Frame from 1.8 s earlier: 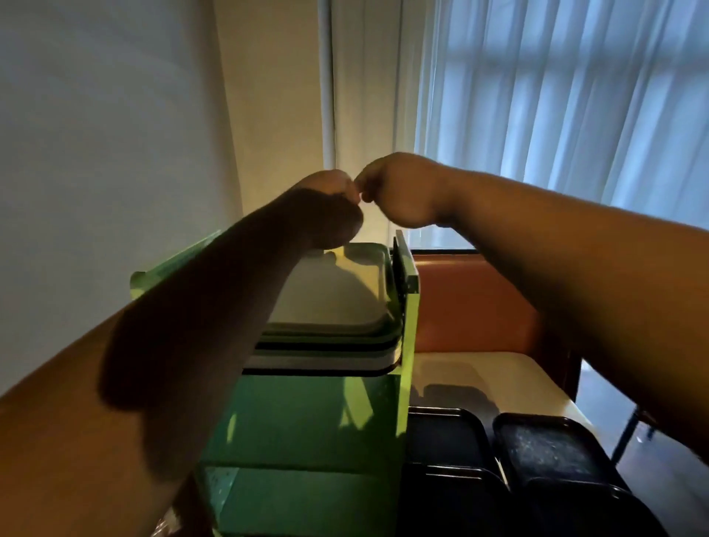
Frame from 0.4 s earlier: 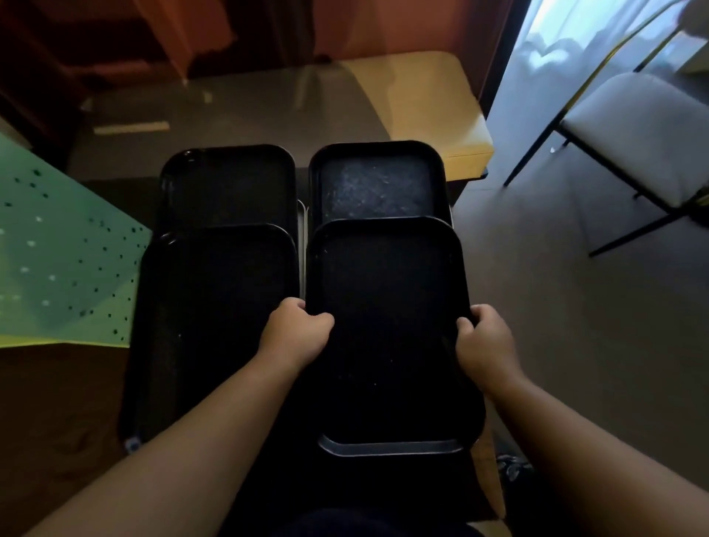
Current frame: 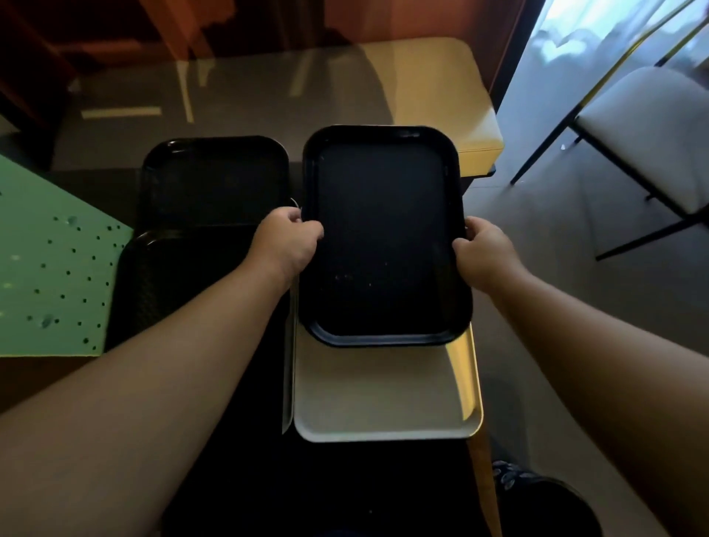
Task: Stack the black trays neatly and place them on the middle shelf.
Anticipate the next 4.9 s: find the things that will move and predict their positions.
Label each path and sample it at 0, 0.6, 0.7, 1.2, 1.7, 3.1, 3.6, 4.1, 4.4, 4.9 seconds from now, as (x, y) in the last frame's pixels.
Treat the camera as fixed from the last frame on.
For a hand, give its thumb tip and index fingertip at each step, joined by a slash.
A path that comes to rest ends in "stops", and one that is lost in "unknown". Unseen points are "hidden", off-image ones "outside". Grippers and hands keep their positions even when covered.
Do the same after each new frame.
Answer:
black tray: (383, 235) (388, 245) (384, 251) (265, 346) (219, 344) (207, 246) (207, 244) (186, 247) (144, 261) (114, 310)
left hand: (322, 228)/(305, 211) (331, 242)/(324, 241) (306, 248)/(300, 243) (143, 357)/(139, 337) (84, 391)/(90, 367) (145, 315)/(95, 280) (217, 365)/(208, 302) (168, 358)/(178, 303) (145, 385)/(137, 327) (30, 380)/(9, 329)
right hand: (457, 243)/(447, 227) (467, 238)/(453, 242) (460, 243)/(457, 244) (332, 333)/(331, 335) (279, 329)/(282, 329) (281, 232)/(280, 225) (265, 249)/(279, 238) (228, 233)/(259, 218) (174, 205)/(199, 216) (213, 216)/(230, 228)

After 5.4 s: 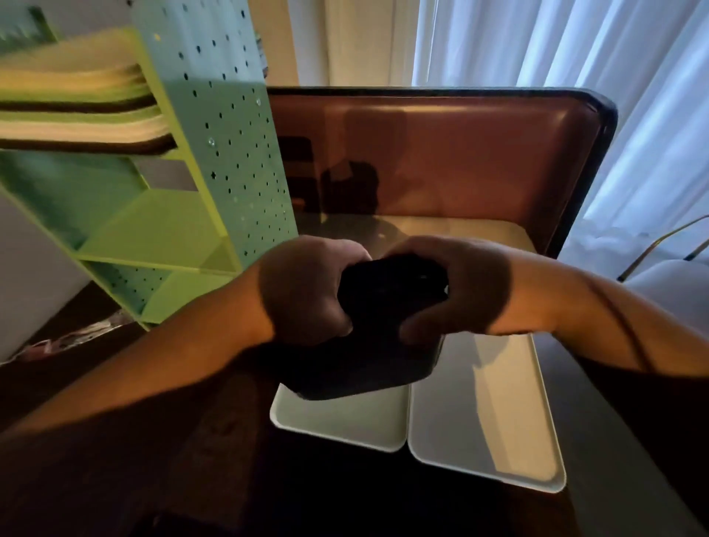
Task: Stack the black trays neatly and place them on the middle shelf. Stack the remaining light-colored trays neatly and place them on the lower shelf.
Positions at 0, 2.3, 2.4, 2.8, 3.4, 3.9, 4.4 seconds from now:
black tray: (371, 330) (73, 227) (110, 232) (157, 219) (166, 240) stops
off-white tray: (485, 399) (485, 399) (485, 399) (485, 399) (485, 399) (485, 399) (490, 380)
right hand: (391, 326)/(382, 269) (145, 279)/(102, 248) (188, 301)/(149, 272) (197, 284)/(197, 248) (331, 296)/(331, 287) (503, 403)/(530, 386) (556, 398)/(550, 419)

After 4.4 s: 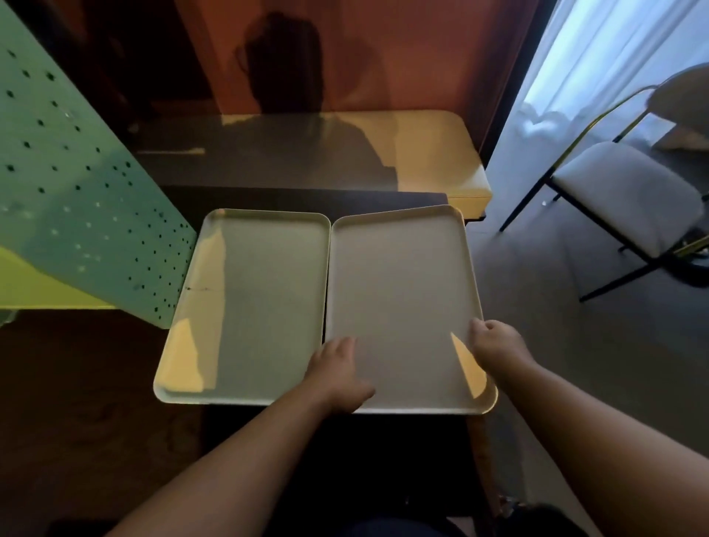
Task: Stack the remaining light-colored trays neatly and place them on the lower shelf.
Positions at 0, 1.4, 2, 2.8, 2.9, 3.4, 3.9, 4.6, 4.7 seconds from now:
off-white tray: (407, 310) (245, 297) (248, 301) (243, 248) (240, 242) (230, 202) (214, 157) (206, 162) (201, 161)
pale green tray: (253, 304) hidden hidden (268, 258) (266, 252) (256, 251) (242, 219) (249, 244) (247, 245)
left hand: (369, 383)/(350, 336) (160, 372)/(176, 350) (177, 361)/(176, 344) (151, 267)/(121, 264) (156, 268)/(109, 261) (130, 221)/(74, 220) (120, 169)/(66, 164) (146, 216)/(89, 183) (146, 217)/(84, 176)
right hand: (474, 319)/(467, 341) (310, 331)/(309, 325) (318, 354)/(321, 346) (356, 242)/(347, 246) (355, 227)/(344, 237) (357, 150)/(359, 214) (324, 102)/(342, 170) (331, 113)/(351, 175) (310, 143)/(341, 172)

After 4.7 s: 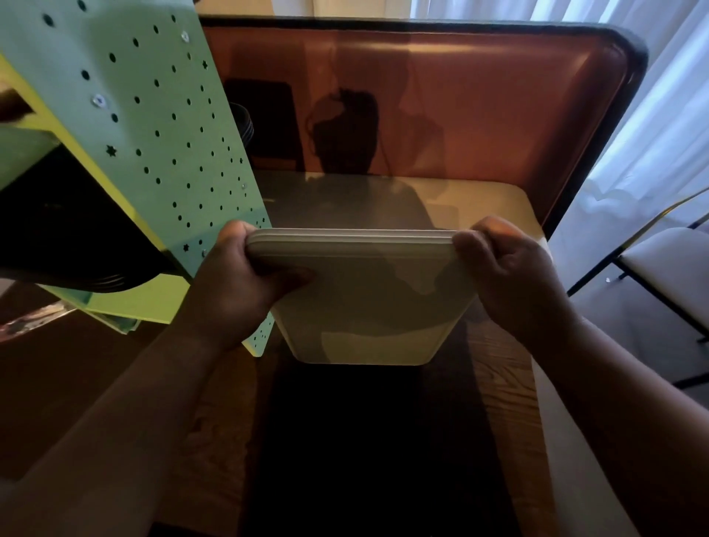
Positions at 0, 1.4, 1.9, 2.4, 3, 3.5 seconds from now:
off-white tray: (357, 237) outside outside outside (136, 315) (155, 302)
pale green tray: (360, 299) outside hidden hidden hidden hidden
right hand: (451, 236)/(461, 255) outside unknown

